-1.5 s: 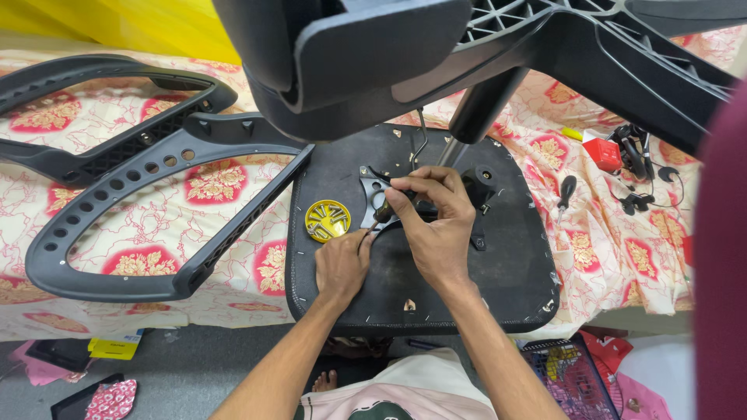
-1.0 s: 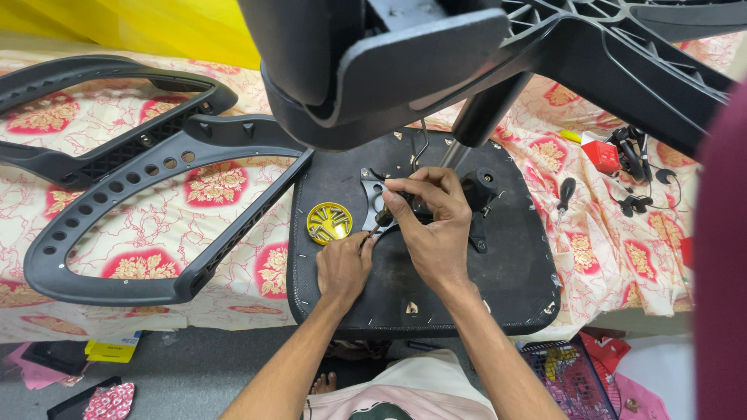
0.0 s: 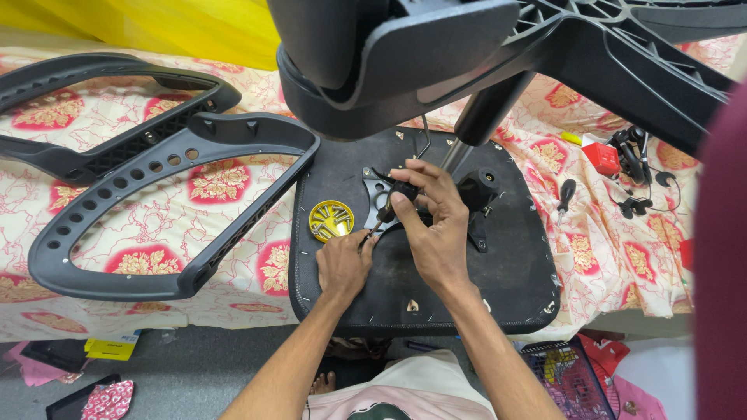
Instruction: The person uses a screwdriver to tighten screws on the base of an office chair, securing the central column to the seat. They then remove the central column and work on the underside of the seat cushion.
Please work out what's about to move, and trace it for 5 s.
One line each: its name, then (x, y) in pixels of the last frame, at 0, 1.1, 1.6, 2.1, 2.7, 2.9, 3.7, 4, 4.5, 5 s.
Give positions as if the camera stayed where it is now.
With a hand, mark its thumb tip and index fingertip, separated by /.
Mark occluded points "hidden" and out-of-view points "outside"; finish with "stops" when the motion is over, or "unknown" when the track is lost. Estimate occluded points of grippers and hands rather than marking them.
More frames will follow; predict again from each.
large black-handled screwdriver: (391, 205) (386, 204) (395, 202) (393, 207) (444, 208) (452, 209) (466, 220) (466, 234) (578, 263) (634, 297)
yellow dish of screws: (331, 220) (331, 220) (331, 220) (331, 220) (331, 220) (331, 220) (338, 214) (342, 201) stops
left hand: (375, 237)/(370, 232) (376, 241)/(363, 241) (375, 239)/(367, 238) (379, 239)/(366, 243) (374, 241)/(361, 241) (356, 213)/(342, 209) (352, 234)/(322, 193) (355, 221)/(326, 178) (388, 302)/(378, 268) (379, 333)/(383, 300)
right hand: (396, 197)/(394, 176) (397, 199)/(387, 176) (412, 194)/(400, 177) (394, 203)/(396, 176) (469, 180)/(475, 160) (475, 179)/(483, 162) (449, 233)/(481, 197) (450, 242)/(484, 209) (551, 265)/(621, 245) (602, 297)/(681, 289)

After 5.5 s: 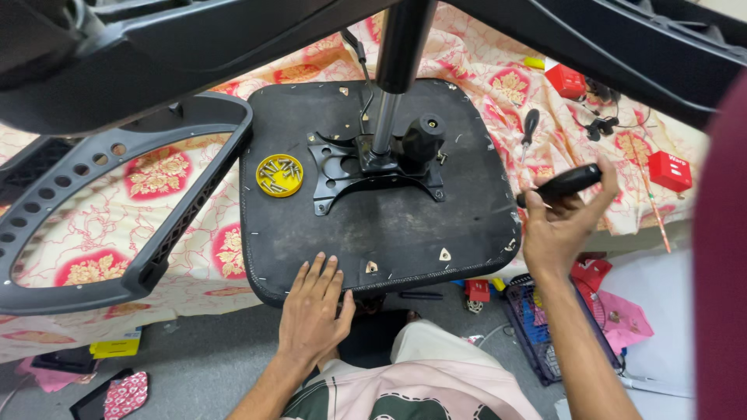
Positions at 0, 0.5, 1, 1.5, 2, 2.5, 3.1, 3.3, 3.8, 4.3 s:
large black-handled screwdriver: (559, 187) (437, 151) (406, 139) (369, 130) (415, 163) (404, 143) (363, 108) (351, 98) (323, 74) (322, 69)
black star-shaped chair base: (268, 29) (268, 29) (268, 29) (268, 29) (268, 29) (268, 29) (268, 29) outside outside outside
left hand: (347, 293)/(338, 271) (340, 232)/(320, 204) (342, 238)/(329, 210) (338, 236)/(325, 209) (340, 237)/(326, 211) (337, 237)/(331, 226) (280, 167)/(227, 133) (174, 68)/(141, 59) outside/(112, 8) (234, 78)/(204, 39)
right hand: (533, 193)/(606, 164) (416, 162)/(467, 116) (382, 141)/(429, 107) (352, 133)/(380, 87) (400, 167)/(433, 124) (387, 141)/(435, 111) (325, 87)/(326, 79) (324, 79)/(326, 79) (314, 86)/(321, 36) (313, 83)/(314, 39)

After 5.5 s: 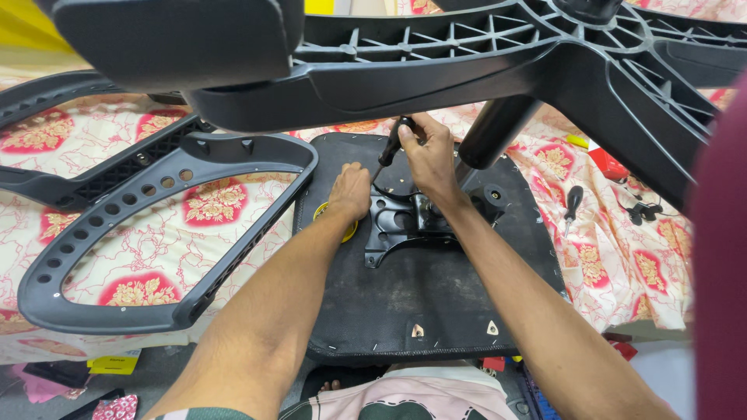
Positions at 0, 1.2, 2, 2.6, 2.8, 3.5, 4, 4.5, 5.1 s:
right hand: (400, 127)/(394, 120) (393, 122)/(391, 116) (400, 122)/(397, 117) (389, 125)/(391, 115) (399, 125)/(393, 117) (391, 125)/(392, 115) stops

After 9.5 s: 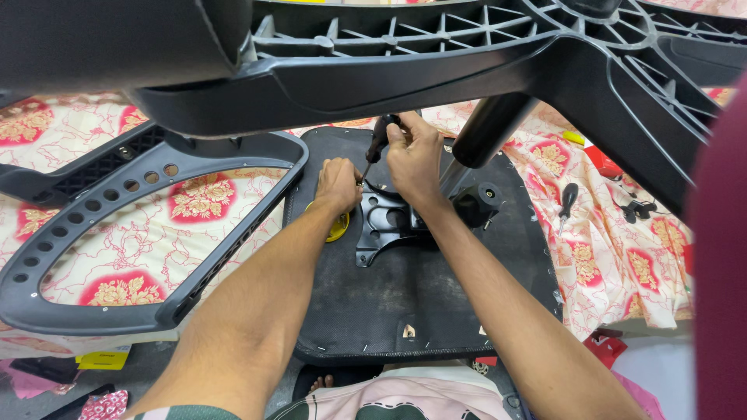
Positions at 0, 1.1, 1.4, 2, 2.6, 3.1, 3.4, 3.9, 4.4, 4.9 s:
right hand: (385, 126)/(383, 112) (394, 125)/(387, 110) (382, 124)/(385, 114) (379, 125)/(382, 115) (387, 120)/(390, 116) (390, 118)/(390, 104) (392, 117)/(387, 113) stops

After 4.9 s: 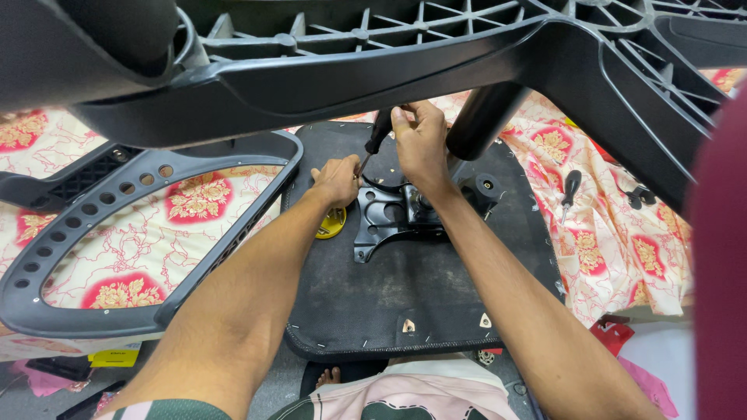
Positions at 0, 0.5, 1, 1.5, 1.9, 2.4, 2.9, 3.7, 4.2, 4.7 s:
right hand: (393, 110)/(386, 102) (392, 108)/(387, 101) (391, 111)/(388, 113) (393, 111)/(389, 109) (391, 109)/(391, 100) (386, 109)/(384, 104) (384, 110)/(386, 113) (374, 112)/(381, 125) (379, 112)/(378, 120) (378, 110)/(381, 115)

